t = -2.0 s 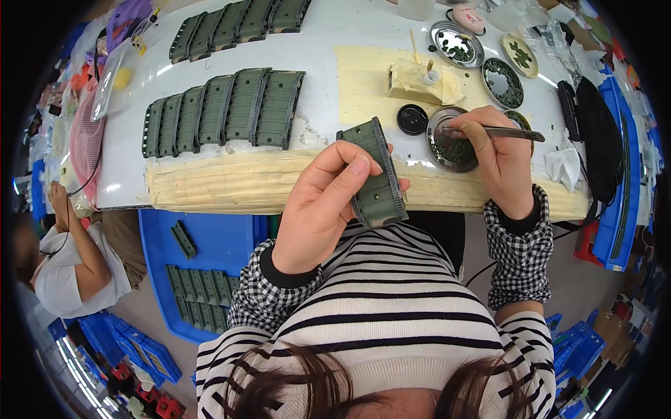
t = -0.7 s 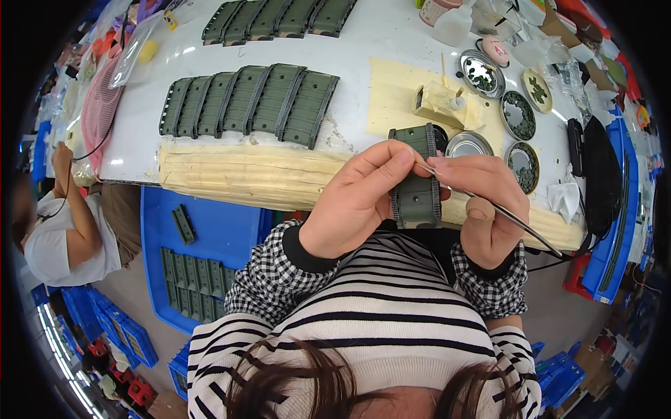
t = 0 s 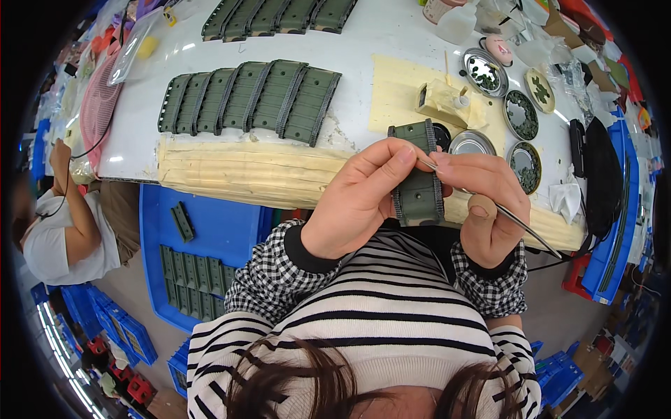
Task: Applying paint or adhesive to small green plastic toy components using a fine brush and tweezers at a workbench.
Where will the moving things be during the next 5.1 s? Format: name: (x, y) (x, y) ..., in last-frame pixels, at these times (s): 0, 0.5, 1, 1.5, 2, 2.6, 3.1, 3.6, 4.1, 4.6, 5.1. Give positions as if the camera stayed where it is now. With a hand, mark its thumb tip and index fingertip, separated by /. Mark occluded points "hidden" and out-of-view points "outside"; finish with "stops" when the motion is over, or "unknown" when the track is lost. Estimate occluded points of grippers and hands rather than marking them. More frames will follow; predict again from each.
green camouflage toy tank hull: (417, 175) (372, 143) (372, 141) (373, 140) (387, 133) (388, 133) (392, 135) (396, 137) (403, 145) (414, 174) (417, 178)
metal tweezers: (497, 206) (495, 160) (487, 156) (487, 156) (483, 221) (481, 217) (470, 234) (470, 236) (533, 219) (473, 192) (473, 195)
left hand: (398, 147)/(423, 163) (371, 153)/(365, 93) unknown
right hand: (454, 198)/(442, 167) (466, 141)/(455, 136) (455, 139)/(446, 136) (454, 138)/(446, 135) (442, 207)/(432, 183) (438, 199)/(428, 178) (420, 218)/(422, 184) (418, 230)/(425, 188) (494, 194)/(487, 159) (427, 176)/(433, 145) (430, 182)/(439, 152)

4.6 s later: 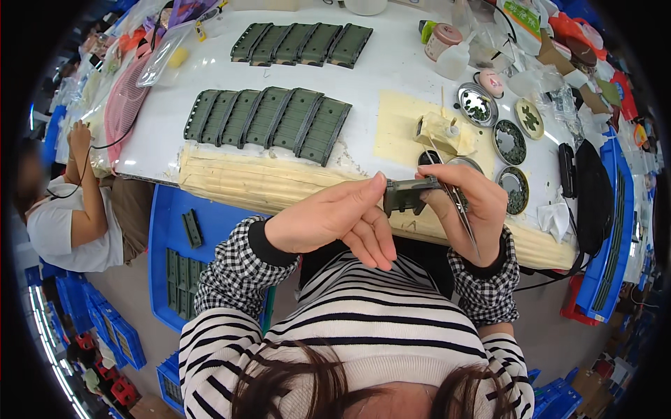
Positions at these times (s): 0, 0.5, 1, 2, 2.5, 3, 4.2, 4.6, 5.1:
green camouflage toy tank hull: (409, 193) (411, 196) (398, 192) (396, 196) (394, 197) (389, 187) (370, 208) (380, 200) (393, 211)
metal tweezers: (458, 207) (458, 210) (469, 212) (471, 259) (468, 261) (492, 255) (505, 136) (546, 155) (476, 224)
left hand: (381, 171)/(397, 208) (387, 179)/(403, 203) (386, 206)/(393, 181) (374, 201)/(392, 181) (376, 205)/(390, 184) (382, 191)/(386, 175) (385, 212)/(384, 176) (390, 201)/(389, 172) (398, 224)/(401, 193)
right hand: (420, 195)/(425, 167) (422, 199)/(429, 173) (432, 219)/(451, 171) (430, 251)/(442, 219) (432, 245)/(439, 218) (441, 248)/(468, 218) (502, 141)/(509, 138) (534, 148)/(533, 136) (427, 201)/(434, 183)

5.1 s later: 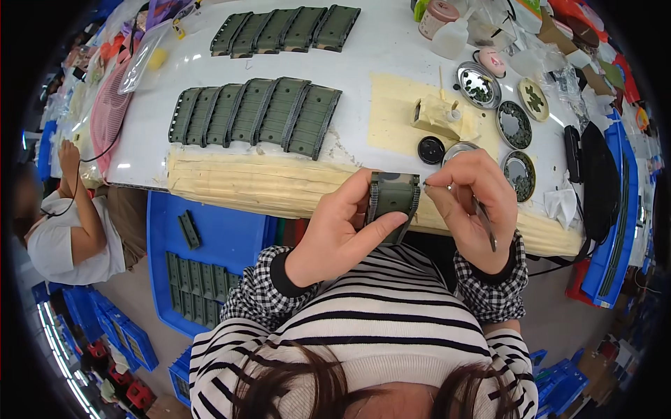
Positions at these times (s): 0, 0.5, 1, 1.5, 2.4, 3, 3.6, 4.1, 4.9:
green camouflage toy tank hull: (392, 204) (397, 206) (393, 205) (399, 206) (387, 210) (399, 206) (390, 207) (392, 212) (407, 213)
metal tweezers: (482, 218) (465, 232) (431, 258) (451, 261) (527, 173) (493, 231) (437, 266) (466, 248) (464, 252)
left hand: (397, 219)/(399, 184) (402, 224)/(398, 190) (400, 222)/(398, 189) (406, 222)/(403, 193) (397, 215)/(399, 186) (406, 202)/(406, 163) (397, 193)/(402, 199) (397, 208)/(406, 175) (399, 227)/(418, 165)
right hand: (428, 193)/(435, 174) (433, 192)/(439, 178) (436, 216)/(429, 181) (437, 213)/(432, 183) (521, 176)/(524, 165) (449, 202)/(453, 188) (424, 213)/(422, 189) (430, 204)/(437, 190) (425, 202)/(430, 191)

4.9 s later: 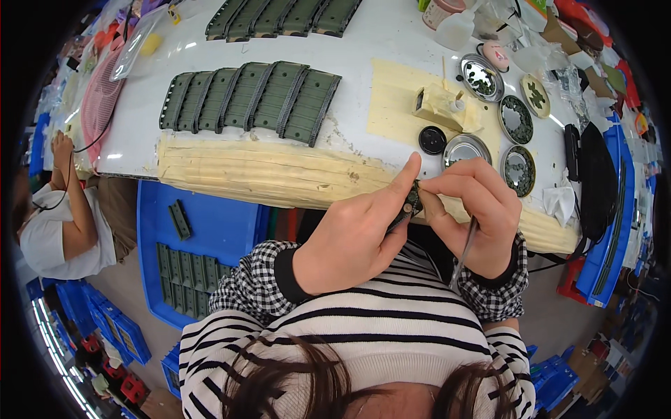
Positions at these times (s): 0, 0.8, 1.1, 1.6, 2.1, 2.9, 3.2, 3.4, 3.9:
green camouflage toy tank hull: (408, 204) (412, 204) (410, 204) (412, 205) (409, 202) (388, 188) (383, 194) (385, 200) (385, 205)
metal tweezers: (467, 246) (458, 251) (453, 255) (437, 256) (443, 262) (491, 144) (476, 128) (537, 190) (531, 167)
left hand: (398, 218)/(421, 155) (401, 222)/(420, 156) (400, 220)/(420, 155) (401, 221)/(422, 155) (400, 216)/(417, 149) (395, 174)/(399, 135) (377, 163)/(402, 140) (376, 162)/(409, 147) (374, 167)/(411, 153)
right hand: (427, 193)/(434, 181) (426, 192)/(430, 179) (424, 193)/(428, 179) (432, 199)/(431, 180) (418, 203)/(422, 181) (473, 110)/(478, 93) (470, 104)/(473, 91) (488, 131)/(494, 123) (495, 116)/(490, 115)

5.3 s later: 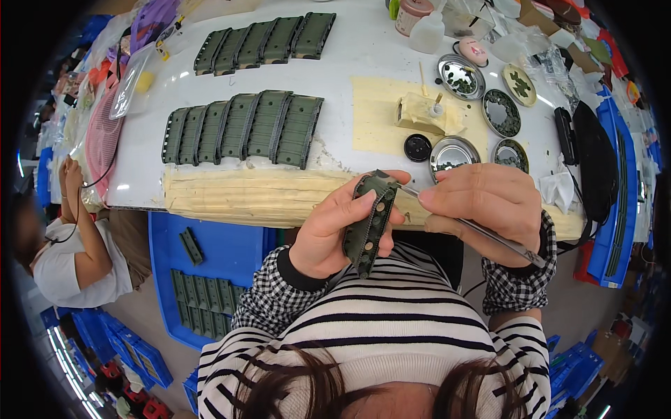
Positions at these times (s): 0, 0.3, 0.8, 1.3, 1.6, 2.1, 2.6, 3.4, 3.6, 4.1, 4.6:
green camouflage toy tank hull: (369, 222) (367, 217) (367, 213) (371, 214) (372, 218) (371, 213) (368, 194) (371, 201) (371, 193) (368, 188) (380, 199)
metal tweezers: (470, 223) (468, 219) (473, 127) (479, 161) (475, 165) (500, 161) (505, 161) (466, 166) (502, 147) (480, 146) (483, 194)
thin glue applicator needle: (438, 100) (438, 100) (437, 98) (422, 161) (420, 163) (451, 125) (461, 112) (417, 166) (455, 115) (435, 99) (435, 99)
left hand: (364, 189)/(395, 175) (361, 184)/(392, 170) (354, 176)/(390, 162) (358, 174)/(399, 164) (361, 178)/(401, 167) (351, 174)/(392, 162) (379, 205)/(381, 152) (388, 209)/(397, 159) (380, 201)/(383, 153) (331, 166)/(382, 157) (349, 172)/(397, 172)
right hand: (430, 228)/(430, 197) (432, 224)/(433, 193) (447, 103)/(453, 91) (440, 145)/(437, 140) (437, 147)/(431, 144) (467, 122)/(461, 116) (459, 127)/(470, 120) (423, 151)/(427, 148) (468, 106)/(471, 104) (452, 114)/(458, 90) (436, 209)/(453, 164)

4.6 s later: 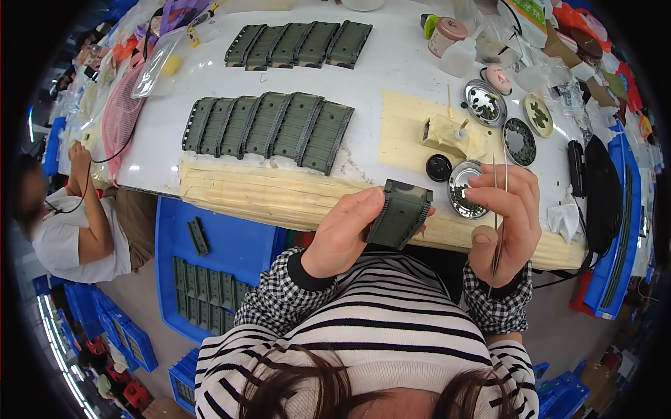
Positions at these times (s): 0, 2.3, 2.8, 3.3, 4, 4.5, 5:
green camouflage toy tank hull: (399, 214) (177, 127) stops
metal tweezers: (499, 220) (299, 306) (281, 297) (418, 258) (549, 201) (515, 201) (510, 200)
green camouflage toy tank hull: (349, 44) (349, 44) (349, 44) (349, 44) (344, 31) (372, 179) (378, 182)
right hand: (456, 230)/(474, 189) (278, 288)/(232, 278) (262, 285)/(229, 272) (444, 335)/(362, 269) (536, 185)/(538, 166) (488, 196)/(486, 189) (483, 196)/(482, 189)

